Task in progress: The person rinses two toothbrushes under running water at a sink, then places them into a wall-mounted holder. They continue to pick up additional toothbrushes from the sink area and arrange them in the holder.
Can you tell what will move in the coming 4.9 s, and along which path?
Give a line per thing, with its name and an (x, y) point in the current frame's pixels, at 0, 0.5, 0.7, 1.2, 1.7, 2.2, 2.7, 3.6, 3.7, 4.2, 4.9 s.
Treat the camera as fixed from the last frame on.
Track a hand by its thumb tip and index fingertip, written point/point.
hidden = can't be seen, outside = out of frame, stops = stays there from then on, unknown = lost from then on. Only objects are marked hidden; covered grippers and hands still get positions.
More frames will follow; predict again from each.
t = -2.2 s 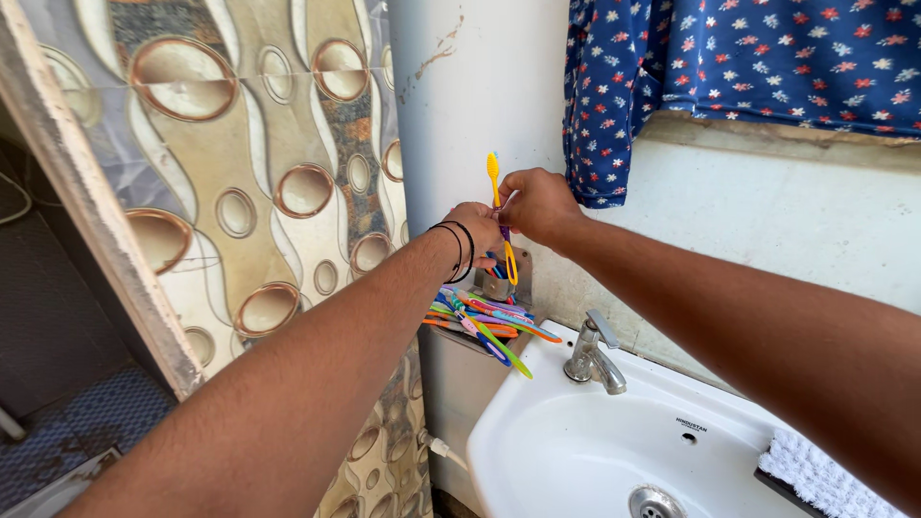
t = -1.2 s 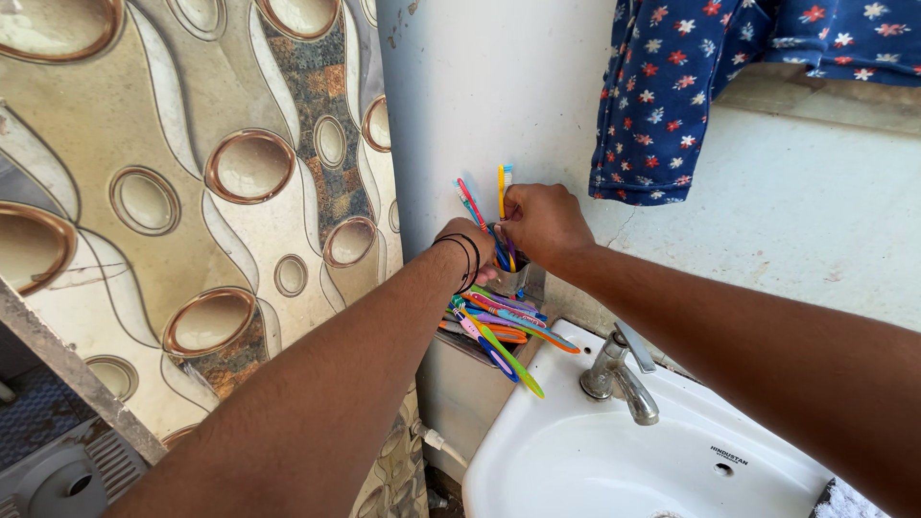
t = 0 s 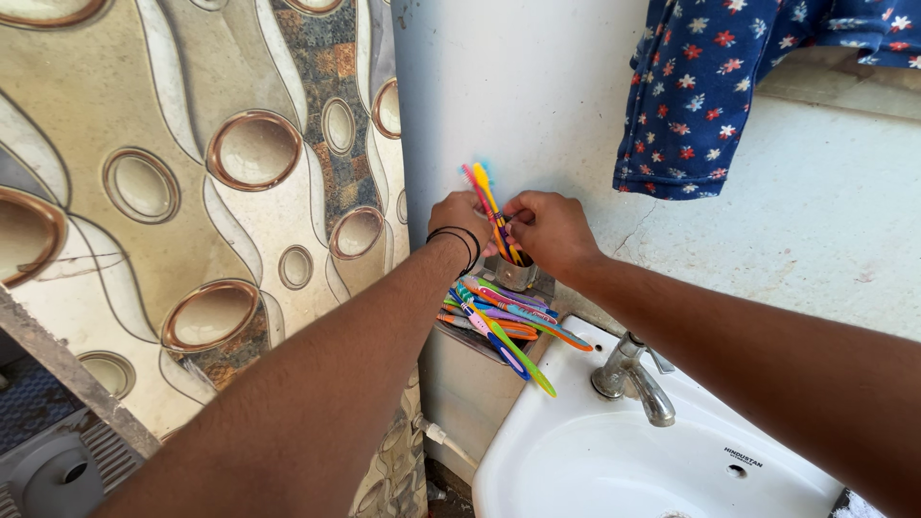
green and yellow toothbrush: (511, 347) (511, 347) (511, 347) (508, 346) (512, 340) (501, 301) (461, 346) (486, 288) (505, 254) (542, 233) (521, 240)
left hand: (489, 225)/(489, 218) (472, 253)/(470, 251) (469, 275)/(468, 272) (467, 319)/(464, 326) (470, 314)/(468, 323) (479, 261)/(489, 274) (389, 297)/(399, 307) (420, 251)/(427, 259) (438, 246)/(442, 257) (489, 242)/(488, 248) (485, 250)/(483, 253)
right hand: (511, 227)/(506, 214) (509, 258)/(504, 247) (498, 282)/(496, 275) (489, 325)/(495, 325) (497, 320)/(504, 324) (487, 271)/(494, 269) (470, 316)/(470, 308) (472, 252)/(473, 238) (493, 219)/(489, 206) (538, 219)/(547, 204) (517, 246)/(519, 235)

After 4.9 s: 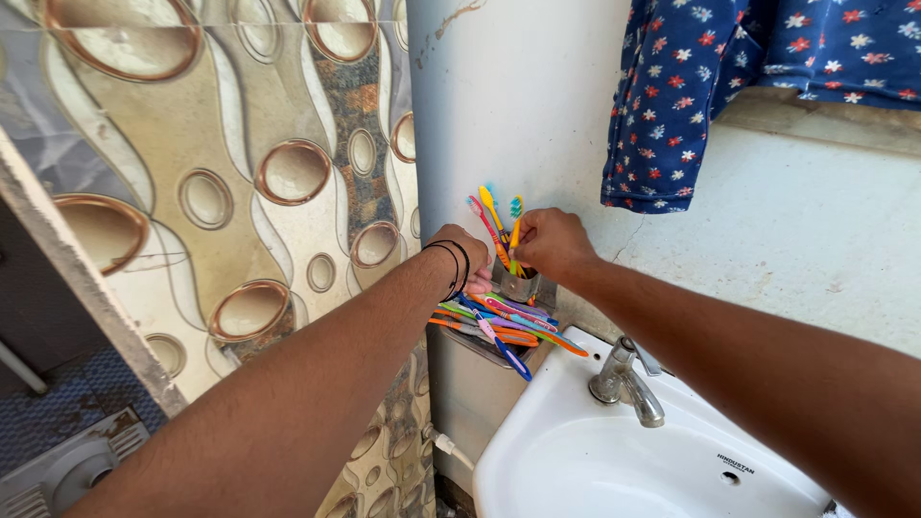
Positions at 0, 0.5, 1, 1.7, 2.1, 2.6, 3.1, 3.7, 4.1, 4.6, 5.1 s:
green and yellow toothbrush: (514, 246) (496, 239) stops
blue and pink toothbrush: (492, 335) (492, 335) (492, 335) (493, 338) (493, 342) (475, 297) (461, 248) (494, 304) (488, 286) (508, 224) (536, 225)
left hand: (486, 259)/(484, 262) (482, 263)/(486, 269) (478, 268)/(483, 270) (464, 304)/(467, 313) (464, 312)/(469, 321) (474, 285)/(481, 285) (431, 228)/(443, 272) (402, 219)/(428, 279) (407, 225)/(435, 279) (479, 253)/(470, 269) (496, 258)/(488, 263)
right hand: (514, 255)/(516, 245) (501, 258)/(504, 244) (506, 258)/(509, 260) (481, 329)/(497, 330) (486, 337)/(504, 340) (477, 298)/(478, 303) (464, 249)/(454, 255) (438, 281)/(432, 296) (493, 293)/(492, 279) (506, 238)/(508, 237) (531, 233)/(533, 240)

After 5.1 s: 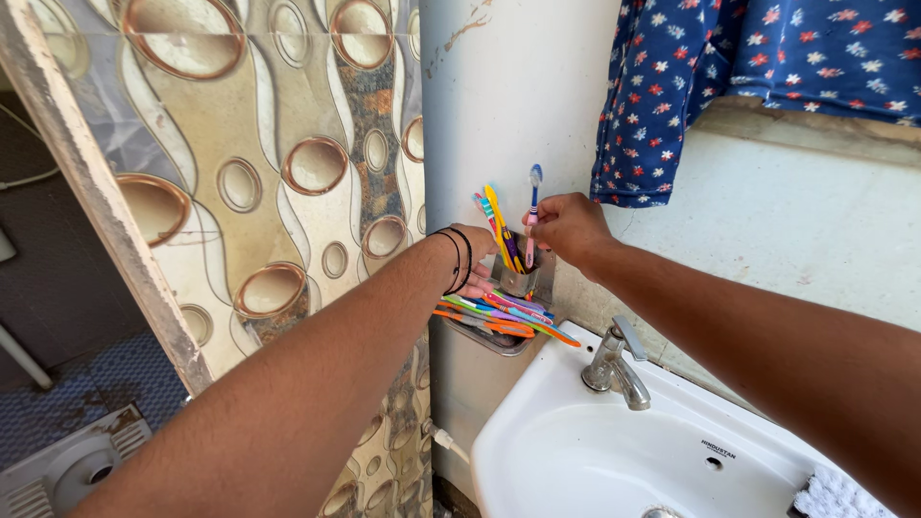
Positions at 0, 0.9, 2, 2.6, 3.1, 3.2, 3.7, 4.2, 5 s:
blue and pink toothbrush: (532, 217) (529, 225) (509, 216) (494, 217) stops
orange and light blue toothbrush: (532, 321) (532, 321) (532, 321) (532, 321) (528, 315) (527, 314) (525, 297) (508, 291) (473, 275)
left hand: (495, 248)/(487, 254) (514, 255)/(522, 252) (509, 264)/(502, 233) (485, 280)/(487, 275) (476, 298)/(483, 296) (478, 299)/(484, 295) (483, 293)/(487, 287) (487, 277)/(487, 279) (435, 294)/(440, 300)
right hand: (528, 223)/(530, 230) (520, 248)/(525, 248) (518, 249)/(517, 246) (511, 273)/(514, 276) (515, 313)/(515, 303) (514, 313)/(514, 302) (509, 304)/(522, 298) (498, 293)/(491, 282) (463, 263)/(459, 267)

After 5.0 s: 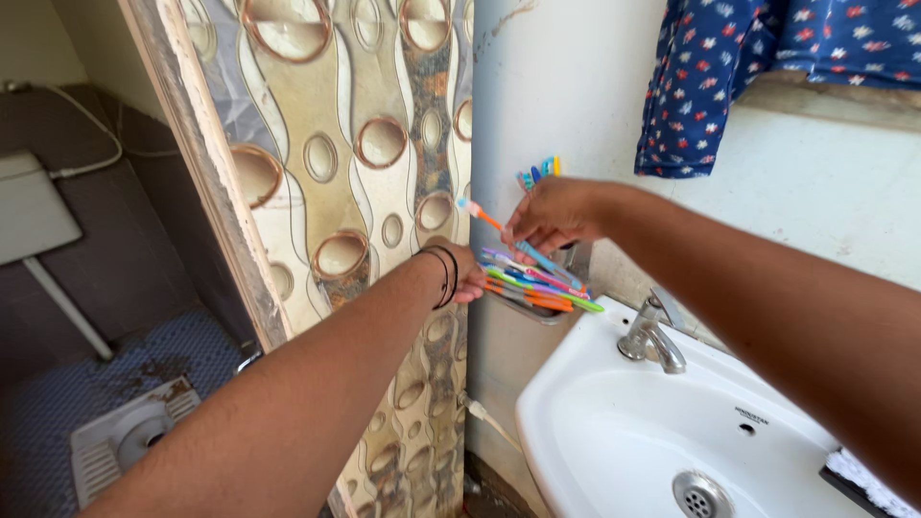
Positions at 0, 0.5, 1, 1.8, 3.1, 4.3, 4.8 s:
orange and light blue toothbrush: (522, 246) (518, 234) (536, 225) (563, 210) (552, 209) stops
orange and grey toothbrush: (525, 298) (525, 298) (525, 298) (525, 298) (525, 298) (515, 293) (520, 265)
left hand: (478, 269)/(483, 275) (482, 255)/(485, 261) (510, 228)/(515, 220) (541, 235)/(538, 228) (537, 254)/(530, 229) (497, 281)/(496, 283) (518, 247)/(511, 257)
right hand: (514, 235)/(509, 239) (519, 214)/(510, 222) (538, 224)/(535, 217) (563, 210)/(566, 211) (551, 236)/(560, 236) (528, 290)/(528, 286) (527, 260)/(513, 254)

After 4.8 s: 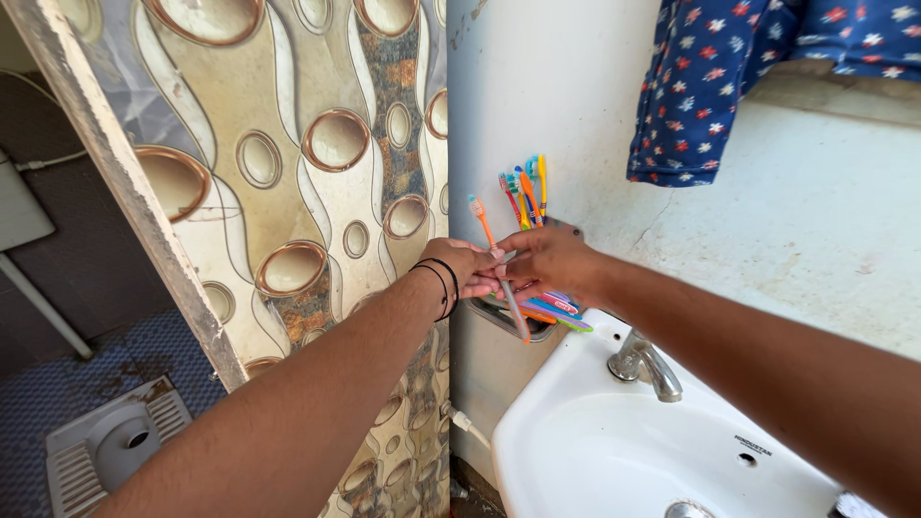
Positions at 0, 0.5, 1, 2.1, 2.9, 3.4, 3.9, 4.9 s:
orange and grey toothbrush: (501, 272) (515, 285) (507, 247) (563, 213) (569, 210) (557, 221) (555, 218) (548, 216)
left hand: (497, 253)/(491, 263) (427, 259)/(432, 268) (454, 239)/(459, 247) (533, 245)/(529, 245) (524, 246)/(522, 242) (537, 244)/(525, 227) (544, 242)/(538, 207) (539, 239)/(535, 217)
right hand: (503, 271)/(489, 263) (520, 280)/(522, 267) (503, 258)/(495, 258) (560, 216)/(560, 203) (562, 221)/(568, 210) (559, 242)/(561, 235) (550, 240)/(561, 238) (546, 248)/(552, 250)

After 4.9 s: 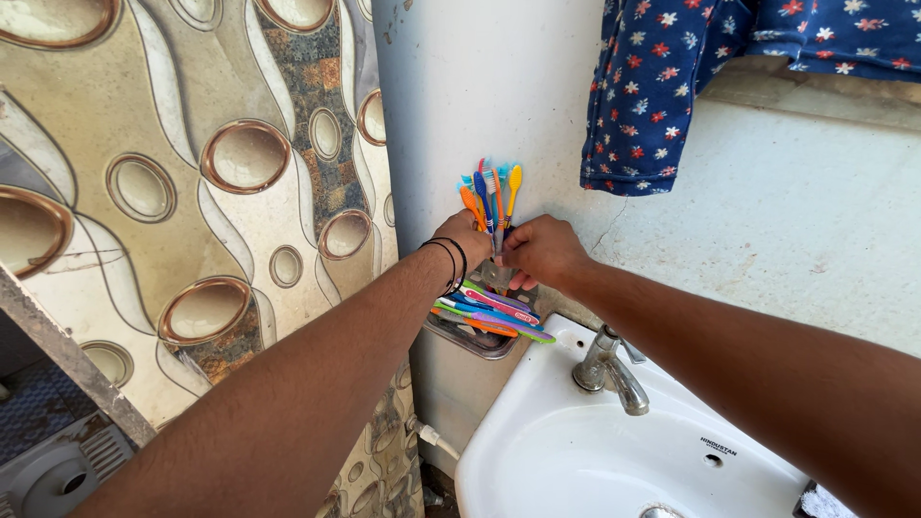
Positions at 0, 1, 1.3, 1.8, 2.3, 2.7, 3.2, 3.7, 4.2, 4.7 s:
pink and white toothbrush: (497, 304) (485, 298) (481, 298) (472, 289) (450, 313) (446, 278) (466, 301) (504, 192) (503, 215) (501, 240)
left hand: (490, 250)/(486, 225) (453, 302)/(465, 305) (451, 312)/(465, 313) (465, 278)/(462, 289) (443, 295)/(438, 302) (408, 298)/(411, 302) (395, 302)/(404, 304) (444, 251)/(448, 256) (470, 255)/(466, 259) (484, 234)/(482, 236)
right hand: (497, 262)/(504, 262) (500, 308)/(496, 296) (500, 309)/(494, 301) (488, 306)/(481, 301) (457, 316)/(442, 306) (438, 288)/(416, 285) (478, 299)/(477, 295) (496, 200)/(492, 196) (495, 225)/(503, 212) (494, 261)/(507, 257)

